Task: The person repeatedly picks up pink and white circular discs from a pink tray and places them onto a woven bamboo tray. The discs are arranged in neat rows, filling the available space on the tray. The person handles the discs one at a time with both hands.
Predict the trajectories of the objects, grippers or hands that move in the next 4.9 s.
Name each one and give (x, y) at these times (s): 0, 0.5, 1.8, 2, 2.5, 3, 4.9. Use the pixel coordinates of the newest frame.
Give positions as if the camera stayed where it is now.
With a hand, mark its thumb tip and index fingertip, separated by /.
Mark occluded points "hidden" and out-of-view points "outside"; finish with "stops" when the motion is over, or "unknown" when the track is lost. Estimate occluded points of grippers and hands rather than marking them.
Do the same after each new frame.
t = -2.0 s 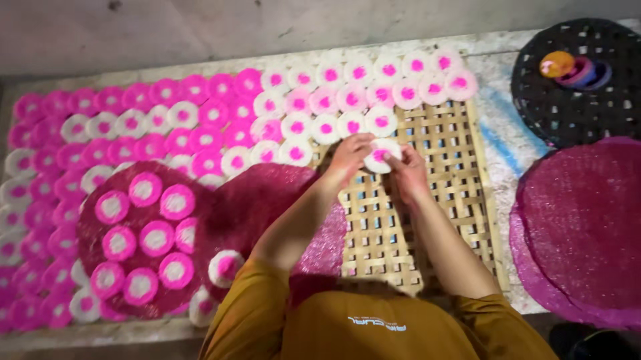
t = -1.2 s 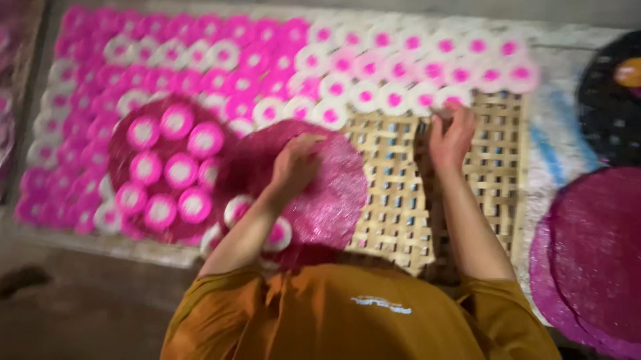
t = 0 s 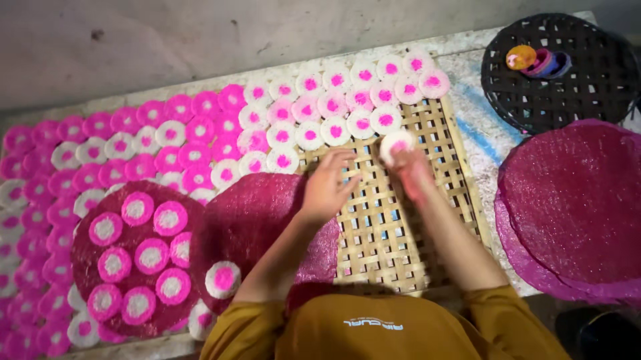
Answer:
white disc with pink center: (398, 148) (407, 112) (414, 121) stops
white disc with pink center: (223, 279) (226, 275) (234, 277) (230, 289) (323, 214) (431, 109) (443, 114)
left hand: (356, 179)/(352, 162) (229, 263)/(215, 246) (227, 284)/(219, 278) (223, 297)/(215, 294) (324, 245)/(316, 230) (347, 250)/(331, 216) (180, 225)/(164, 217)
right hand: (395, 147)/(392, 141) (403, 116)/(412, 105) (284, 278)/(265, 265) (284, 274)/(265, 261) (329, 203)/(324, 197) (434, 105)/(441, 94) unknown

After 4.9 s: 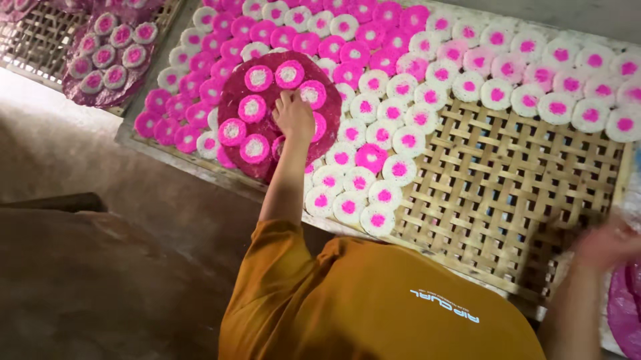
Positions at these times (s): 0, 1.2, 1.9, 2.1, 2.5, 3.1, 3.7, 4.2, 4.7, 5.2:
pink disc with white center: (311, 95) (446, 102) (439, 103) (438, 90) stops
pink disc with white center: (289, 74) (289, 74) (289, 74) (289, 74) (289, 74) (420, 126) (434, 121) (431, 114) stops
pink disc with white center: (317, 126) (317, 126) (317, 126) (317, 126) (317, 126) (317, 126) (317, 126) (317, 126) (402, 139) (420, 137)
left hand: (305, 106)/(297, 93) (430, 100)/(434, 88) (433, 101)/(435, 92) (309, 69)/(296, 46) (265, 80)/(260, 66) (421, 118)/(420, 104) (422, 122)/(427, 107) (296, 119)/(295, 107) (396, 134)/(396, 116) (410, 135)/(410, 128)

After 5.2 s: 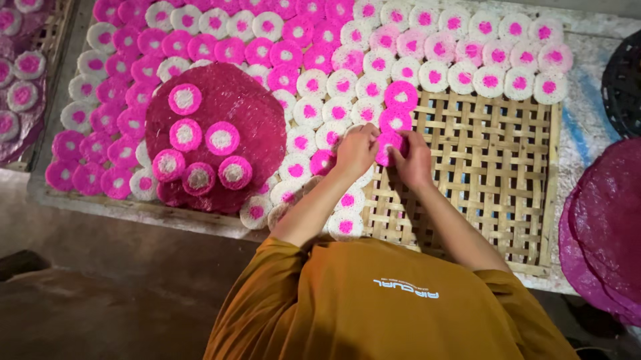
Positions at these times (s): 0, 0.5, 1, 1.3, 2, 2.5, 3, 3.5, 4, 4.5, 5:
pink disc with white center: (222, 139) (222, 139) (294, 150) (377, 185) (381, 178) (382, 172) stops
pink disc with white center: (234, 172) (234, 172) (234, 172) (234, 172) (234, 172) (236, 172) (376, 208) (375, 199) (361, 211) (368, 208) (375, 206)
pink disc with white center: (198, 178) (198, 178) (198, 178) (198, 178) (198, 178) (198, 178) (198, 178) (198, 178) (197, 171) (357, 185) (381, 230)
left hand: (376, 142)/(375, 135) (215, 140)/(201, 122) (306, 158)/(303, 144) (369, 169)/(370, 157) (282, 145)/(282, 127) (237, 167)/(230, 160) (361, 200)/(365, 191) (348, 184)/(347, 173) (198, 174)/(185, 173) (354, 195)/(346, 181) (371, 232)/(368, 220)
right hand: (389, 148)/(398, 134) (398, 163)/(404, 148) (354, 178)/(347, 170) (383, 181)/(380, 173) (398, 175)/(406, 159) (351, 187)/(349, 176) (380, 208)/(375, 192) (383, 200)/(392, 179) (370, 202)/(374, 187) (375, 177)/(372, 180) (385, 232)/(392, 215)

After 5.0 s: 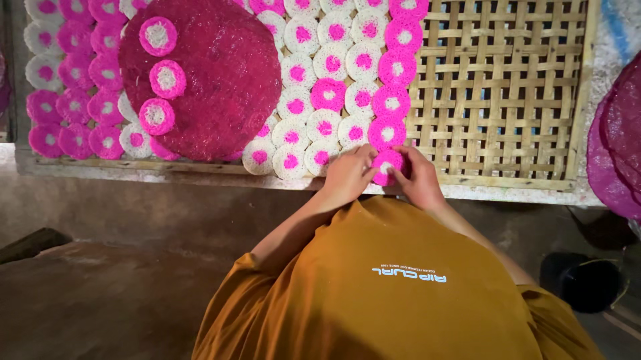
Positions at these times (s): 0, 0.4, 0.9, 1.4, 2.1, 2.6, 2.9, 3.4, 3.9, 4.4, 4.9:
round dark pink mesh mat: (200, 80) (194, 76) (222, 82) (332, 109) (338, 106) (338, 106) (338, 106) (338, 106) (338, 106) (330, 110) (263, 99)
pink disc with white center: (387, 166) (381, 163) (373, 166) stops
pink disc with white center: (167, 79) (167, 79) (193, 86) (308, 93) (427, 7) (419, 13) (421, 7) stops
pink disc with white center: (157, 35) (157, 35) (190, 40) (326, 53) (332, 83) (364, 42) (419, 60) (406, 49) (412, 38) (418, 43) (418, 43)
pink disc with white center: (156, 116) (156, 116) (178, 124) (268, 114) (268, 114) (268, 114) (268, 114) (268, 114) (273, 111) (392, 103) (414, 71)
left hand: (376, 170)/(372, 158) (289, 84)/(258, 54) (267, 100)/(267, 73) (312, 71)/(304, 48) (326, 82)/(324, 81) (368, 43)/(365, 43) (400, 43)/(395, 24) (368, 50)/(368, 45) (266, 118)/(257, 105) (291, 91)/(254, 71) (198, 104)/(176, 80)
right hand: (391, 169)/(397, 150) (395, 155)/(407, 129) (428, 131)/(436, 115) (356, 82)/(352, 71) (431, 8)/(431, 8) (419, 15)/(425, 7) (428, 54)/(419, 48) (411, 54)/(413, 39) (402, 54)/(411, 33) (393, 108)/(394, 97) (418, 75)/(418, 62)

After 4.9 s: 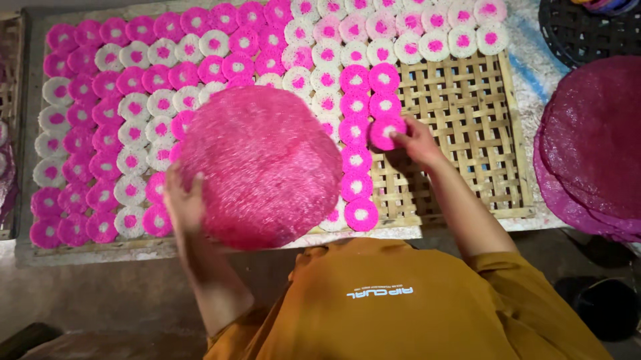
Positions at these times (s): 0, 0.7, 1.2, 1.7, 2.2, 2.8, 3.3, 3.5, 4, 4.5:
round dark pink mesh mat: (258, 166) (310, 164) (599, 100) (602, 147) stops
left hand: (202, 175)/(183, 156) (328, 154)/(322, 131) (454, 172)/(437, 132) (364, 207)/(349, 179) (176, 346)/(157, 336) (95, 346)/(80, 340) outside outside outside outside
right hand: (392, 135)/(391, 124) (399, 134)/(402, 120) outside (633, 190)/outside (179, 293)/(167, 296) (76, 221)/(65, 220) (8, 185)/(9, 182) outside outside outside

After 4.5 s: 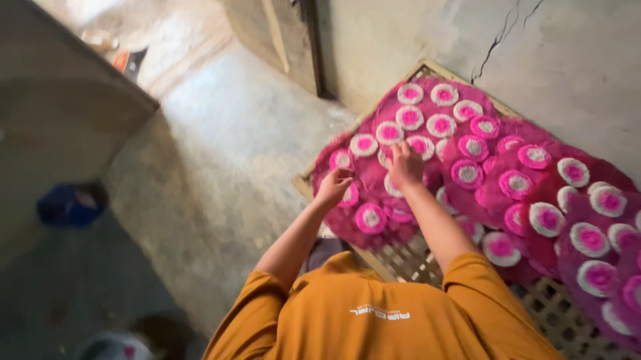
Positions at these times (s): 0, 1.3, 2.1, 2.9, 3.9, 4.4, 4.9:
pink mesh mat with white discs: (411, 125) (362, 157) (359, 160) (615, 357) outside outside outside
left hand: (352, 175)/(351, 168) (327, 146)/(331, 127) (319, 144)/(322, 140) (577, 258)/(591, 235) outside outside outside
right hand: (390, 157)/(393, 147) (382, 206)/(382, 206) (389, 194)/(396, 199) outside outside outside outside

